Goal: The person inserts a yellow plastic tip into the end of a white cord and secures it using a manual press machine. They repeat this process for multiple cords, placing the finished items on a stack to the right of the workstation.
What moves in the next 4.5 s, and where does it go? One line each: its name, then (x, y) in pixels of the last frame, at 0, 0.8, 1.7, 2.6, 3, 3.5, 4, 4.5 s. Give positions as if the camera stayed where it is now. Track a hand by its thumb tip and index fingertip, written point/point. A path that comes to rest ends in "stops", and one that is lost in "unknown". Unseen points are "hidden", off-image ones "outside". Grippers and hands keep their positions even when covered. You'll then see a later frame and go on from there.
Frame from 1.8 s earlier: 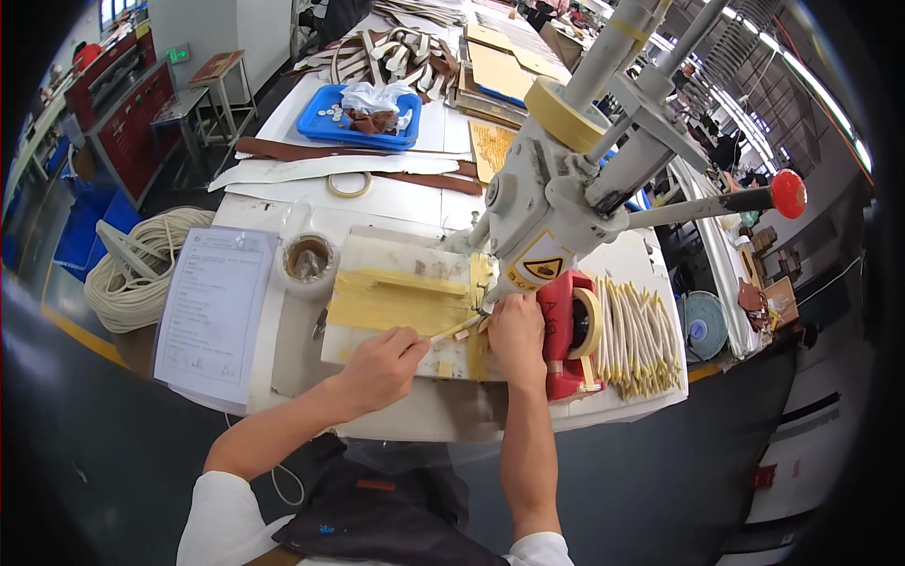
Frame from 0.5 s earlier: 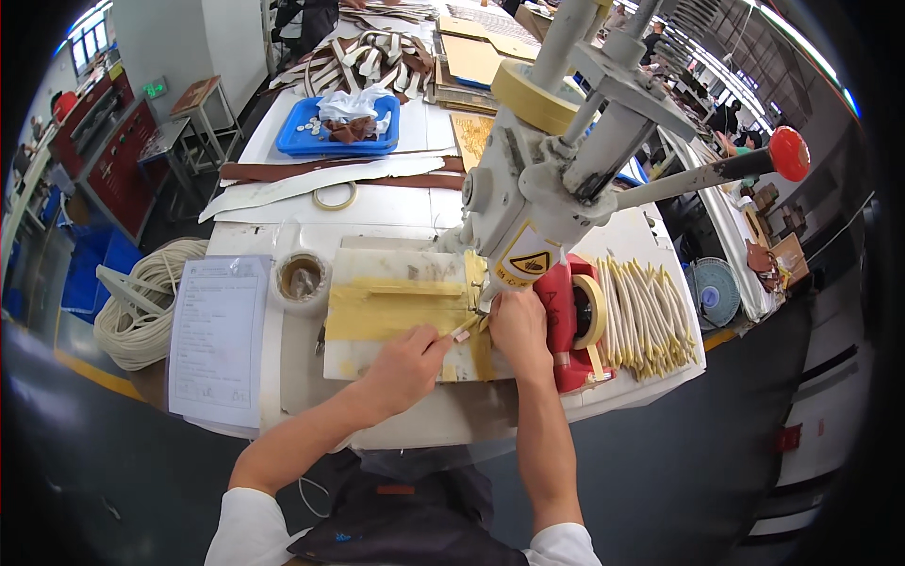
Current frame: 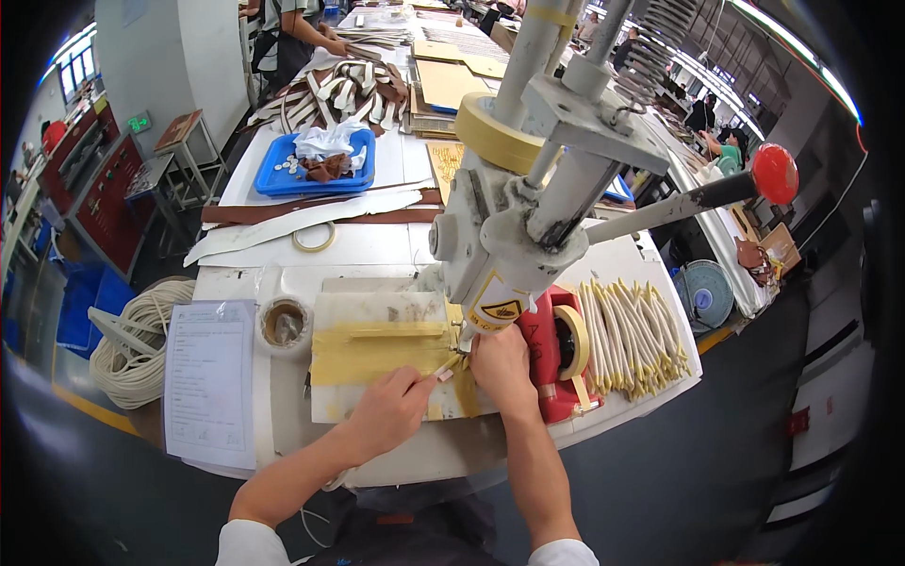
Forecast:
press lever with red knob: (696, 202) (696, 202) (628, 346) (685, 206) stops
short white cord with yellow tips: hidden (486, 336) (492, 327) (491, 314) (492, 319) (495, 355) (428, 524) (417, 512)
long white cord: (438, 372) (442, 370) (430, 376) (399, 368) (398, 371) (368, 413) (328, 494) (327, 464)
left hand: (424, 398)/(435, 380) (424, 397)/(438, 378) (420, 399)/(431, 381) (407, 371)/(402, 362) (407, 372)/(400, 363) (382, 404)/(384, 397) (391, 503)/(385, 486) (383, 475)/(382, 460)
right hand: (477, 338)/(478, 316) (490, 350)/(496, 326) (706, 454)/(661, 450) (472, 366)/(465, 342) (468, 356)/(465, 335) (471, 398)/(463, 386) (400, 509)/(403, 494) (404, 502)/(406, 486)

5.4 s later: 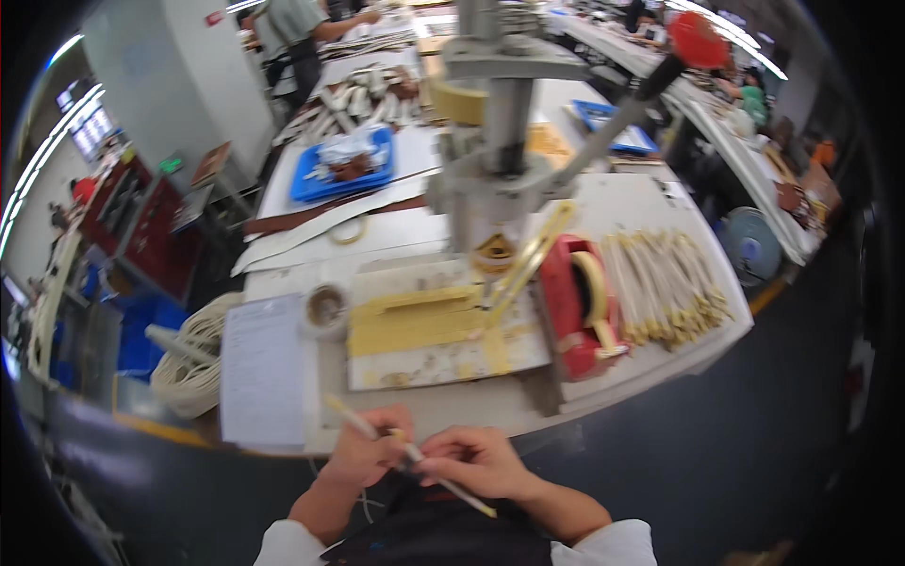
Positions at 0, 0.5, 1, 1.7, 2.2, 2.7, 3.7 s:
short white cord with yellow tips: (441, 477) (653, 354) (654, 295) hidden hidden hidden hidden
long white cord: (362, 424) (348, 413) (363, 418) (457, 472) (406, 388) (403, 367) (406, 362)
left hand: (398, 444)/(402, 440) (343, 402)/(357, 388) (362, 414)/(364, 408) (358, 490)/(357, 482) (320, 402)/(320, 392) (332, 380)/(329, 369) (342, 378)/(342, 372)
right hand: (427, 465)/(418, 451) (637, 360)/(635, 349) (642, 286)/(650, 273) (535, 461)/(535, 447) (481, 387)/(484, 372) (474, 363)/(477, 352) (473, 362)/(477, 351)

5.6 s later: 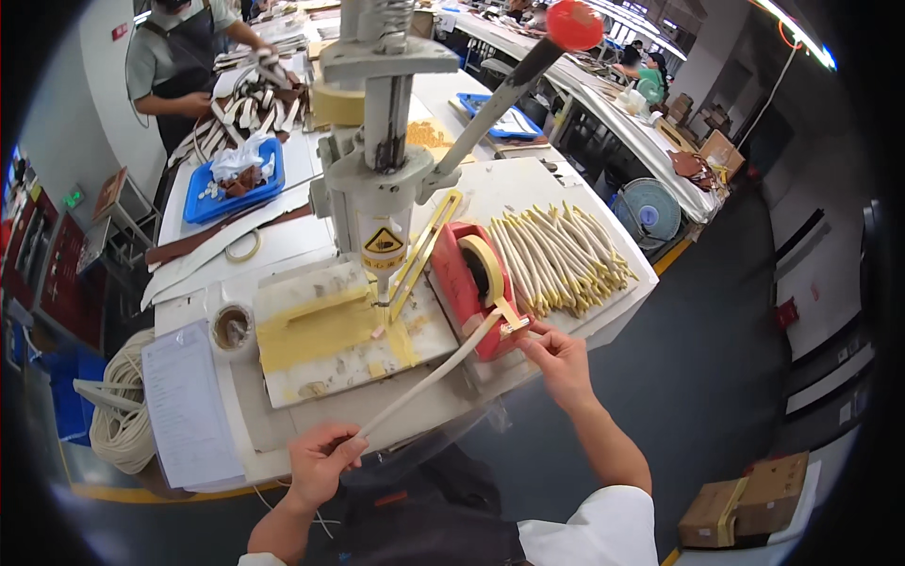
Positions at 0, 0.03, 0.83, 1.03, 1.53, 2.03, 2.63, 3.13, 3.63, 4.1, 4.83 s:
long white cord: (431, 379) (434, 380) (445, 404) (445, 404) (454, 419) (468, 415) (481, 423) (481, 421) (482, 432) (476, 426) (471, 414)
piece of yellow tape: (509, 316) (510, 313) (409, 438) (409, 437) (418, 447) (431, 449) (451, 462) (444, 453) (430, 448) (436, 459) (424, 456)
left hand: (359, 440)/(361, 438) (364, 440)/(365, 438) (402, 448)/(402, 430) (398, 445)/(404, 429) (410, 449)/(412, 443) (436, 456)/(422, 447) (445, 460)/(453, 494) (424, 460)/(416, 441) (426, 465)/(418, 451) (423, 461)/(435, 482) (413, 457)/(420, 475)
right hand: (524, 344)/(526, 356) (527, 343)/(528, 354) (412, 447)/(430, 444) (414, 443)/(432, 442) (422, 453)/(435, 442) (448, 438)/(442, 431) (445, 437)/(449, 404) (460, 457)/(444, 434) (447, 444)/(432, 432) (440, 449)/(437, 432) (427, 459)/(417, 452)

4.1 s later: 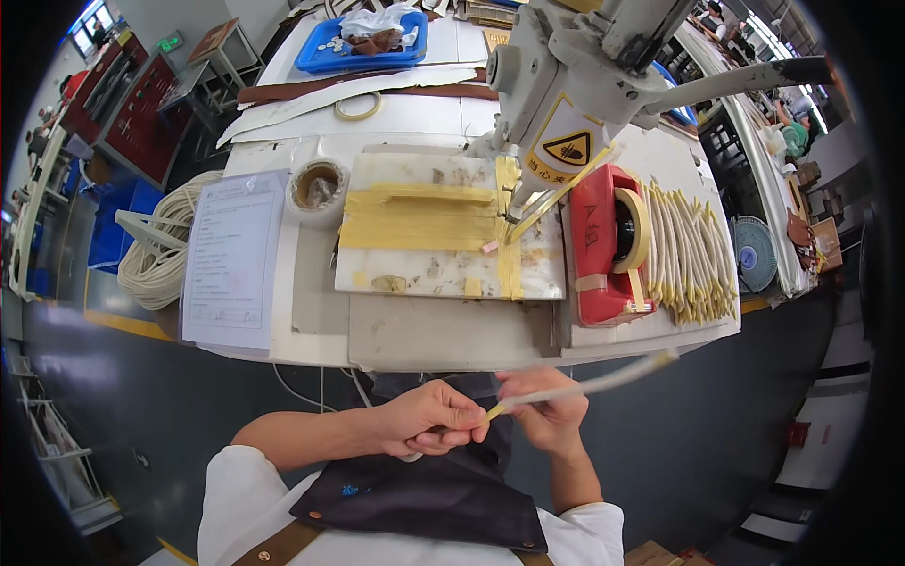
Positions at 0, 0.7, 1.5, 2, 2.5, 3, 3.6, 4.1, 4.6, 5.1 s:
long white cord: (552, 393) (549, 378) (521, 347) (503, 297) (523, 345) (556, 352) (516, 275) (514, 279) (527, 278) (527, 266)
piece of yellow tape: (493, 412) (482, 402) (483, 365) (444, 313) (480, 368) (485, 383) (469, 309) (477, 307) (501, 303) (507, 285)
left hand: (480, 409)/(480, 435) (470, 399)/(465, 420) (444, 382)/(445, 381) (393, 339)/(390, 321) (427, 396)/(434, 396) (397, 390)/(396, 374) (415, 348)/(422, 340) (429, 348)/(426, 334) (440, 355)/(445, 345) (455, 326)/(456, 318)
right hand: (500, 400)/(510, 383) (485, 408)/(477, 396) (498, 353)/(487, 335) (537, 280)/(534, 251) (577, 323)/(583, 280) (622, 327)/(623, 291) (554, 243)/(558, 212) (550, 244)/(557, 215) (560, 244)/(568, 216) (547, 243)/(568, 214)

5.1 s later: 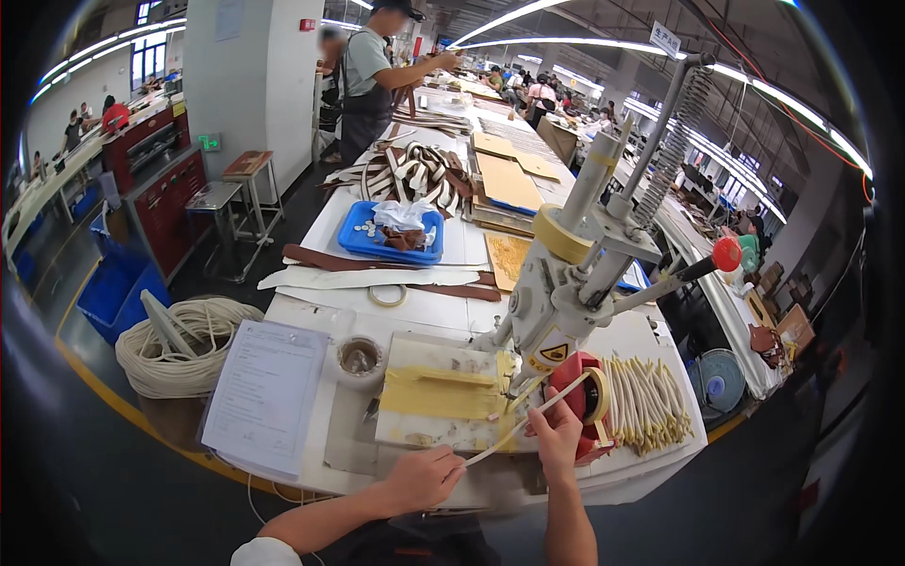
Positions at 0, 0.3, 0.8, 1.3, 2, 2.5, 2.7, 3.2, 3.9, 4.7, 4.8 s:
long white cord: (518, 427) (515, 423) (514, 423) (504, 420) (494, 410) (489, 410) stops
piece of yellow tape: (502, 441) (501, 437) (501, 434) (496, 427) (491, 412) stops
left hand: (463, 471)/(463, 465) (459, 468)/(458, 465) (463, 464)/(460, 458) (457, 459)/(459, 452) (458, 438)/(460, 431) (458, 434)/(464, 425) (459, 434)/(472, 421) (463, 433)/(471, 423) (460, 436)/(474, 421) (469, 428)/(475, 416) (473, 426)/(478, 414)
right hand: (531, 410)/(546, 388) (521, 412)/(541, 384) (521, 408)/(544, 385) (516, 405)/(533, 387) (517, 398)/(531, 381) (518, 389)/(525, 387) stops

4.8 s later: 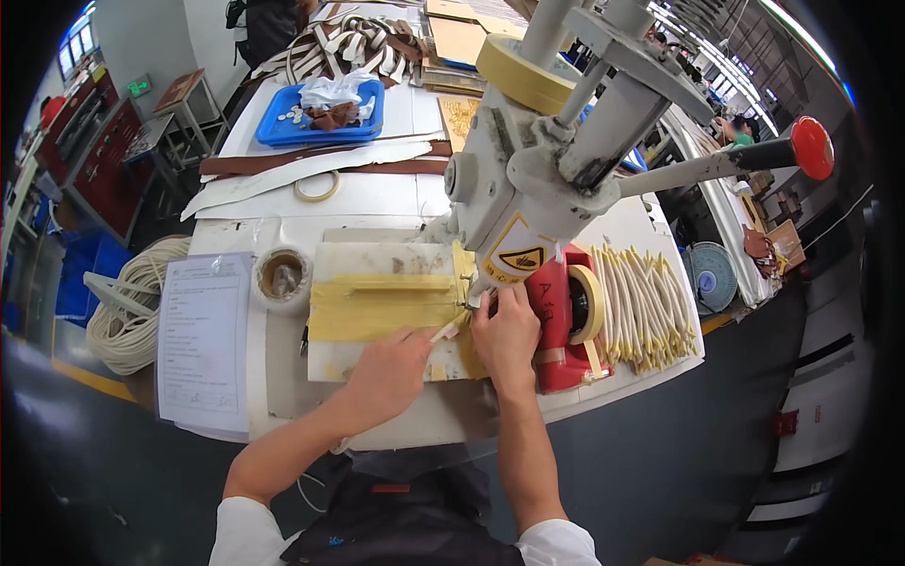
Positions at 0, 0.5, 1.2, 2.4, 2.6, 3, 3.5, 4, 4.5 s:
press lever with red knob: (724, 166) (724, 166) (724, 166) (724, 166) (724, 166) (724, 166) (724, 166) (722, 176) (712, 237)
right hand: (486, 297)/(496, 291) (487, 299)/(503, 279) (488, 299)/(500, 287) (490, 477)/(477, 479) outside outside (663, 487)/(676, 448) (839, 163)/(814, 137) (826, 291)/(804, 281)

